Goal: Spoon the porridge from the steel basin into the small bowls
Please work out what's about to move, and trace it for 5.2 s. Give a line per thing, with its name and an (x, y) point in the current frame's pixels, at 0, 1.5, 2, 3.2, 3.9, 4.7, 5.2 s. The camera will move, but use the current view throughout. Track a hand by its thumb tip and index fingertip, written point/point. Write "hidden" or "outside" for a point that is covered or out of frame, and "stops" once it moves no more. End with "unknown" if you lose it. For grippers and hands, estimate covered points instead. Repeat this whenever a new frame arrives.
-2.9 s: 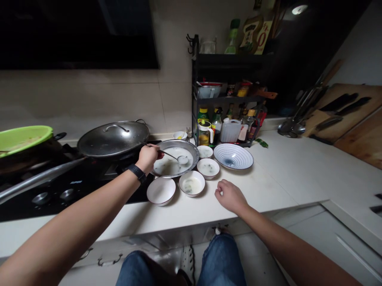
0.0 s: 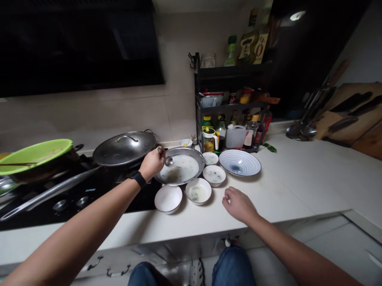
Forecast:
small steel ladle: (166, 159) (193, 159) (212, 168) (179, 163) (178, 160) (184, 158) (204, 164)
left hand: (166, 155)/(167, 155) (182, 150)/(179, 148) (210, 177)/(210, 181) (177, 158)/(175, 158) (168, 154)/(166, 152) (174, 150)/(171, 149) (200, 156)/(201, 159)

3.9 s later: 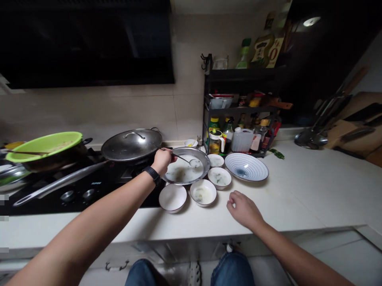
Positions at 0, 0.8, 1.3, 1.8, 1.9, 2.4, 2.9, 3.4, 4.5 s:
small steel ladle: (183, 160) (190, 158) (210, 165) (205, 153) (189, 148) (172, 165) (175, 161) (202, 160) (175, 168)
left hand: (174, 152)/(172, 150) (181, 149)/(178, 148) (207, 157)/(208, 160) (200, 156)/(202, 157) (185, 148)/(186, 151) (169, 159)/(167, 159) (167, 154)/(165, 152) (192, 152)/(190, 150) (172, 162)/(172, 163)

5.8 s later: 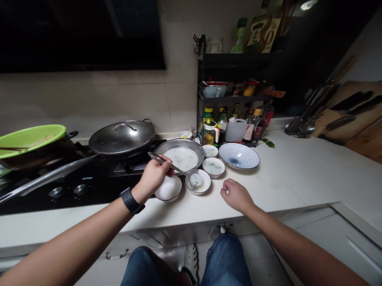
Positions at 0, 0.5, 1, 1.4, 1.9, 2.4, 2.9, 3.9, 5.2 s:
small steel ladle: (180, 171) (183, 163) (168, 163) (171, 160) (176, 164) (189, 180) (166, 162) (175, 164) (170, 163)
left hand: (173, 161)/(171, 163) (174, 174)/(177, 172) (164, 157)/(162, 158) (159, 153)/(156, 152) (163, 155)/(161, 154) (184, 189)/(185, 189) (162, 158)/(161, 162) (160, 156)/(158, 154) (165, 157)/(163, 157)

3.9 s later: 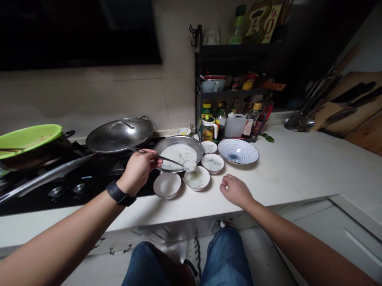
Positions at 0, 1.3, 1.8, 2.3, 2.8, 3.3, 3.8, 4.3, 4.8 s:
small steel ladle: (173, 161) (169, 160) (169, 155) (180, 167) (191, 179) (167, 154) (171, 158) (173, 156) (186, 174)
left hand: (157, 153)/(155, 152) (163, 154)/(161, 154) (157, 147)/(154, 146) (168, 157)/(165, 157) (183, 196)/(187, 195) (162, 150)/(163, 153) (159, 152)/(156, 150) (159, 147)/(157, 145) (182, 175)/(181, 176)

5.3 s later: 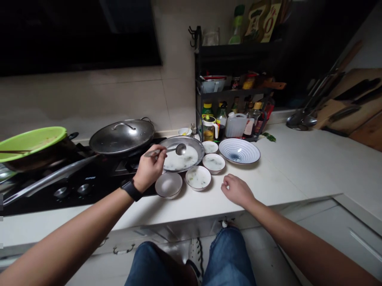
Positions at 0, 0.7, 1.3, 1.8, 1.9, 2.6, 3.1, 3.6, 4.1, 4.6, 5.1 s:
small steel ladle: (171, 150) (178, 154) (170, 149) (177, 157) (179, 161) (187, 159) (173, 155) (172, 157) (172, 152) (182, 165) (182, 159)
left hand: (167, 154)/(168, 153) (173, 148)/(172, 148) (160, 142)/(158, 141) (164, 148)/(162, 148) (169, 152)/(165, 151) (176, 172)/(182, 171) (168, 149)/(168, 151) (162, 151)/(160, 149) (159, 144)/(157, 142) (175, 154)/(171, 157) (172, 177)/(181, 174)

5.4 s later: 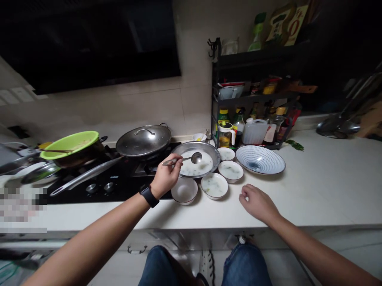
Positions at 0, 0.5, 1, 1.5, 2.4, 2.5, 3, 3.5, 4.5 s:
small steel ladle: (186, 159) (187, 160) (185, 163) (185, 161) (200, 177) (206, 185) (185, 162) (188, 166) (172, 193)
left hand: (181, 160)/(183, 160) (182, 158)/(183, 161) (182, 157)/(180, 158) (176, 154)/(174, 153) (195, 175)/(193, 177) (201, 196)/(203, 193) (182, 158)/(180, 160) (177, 159)/(175, 158) (163, 201)/(168, 199)

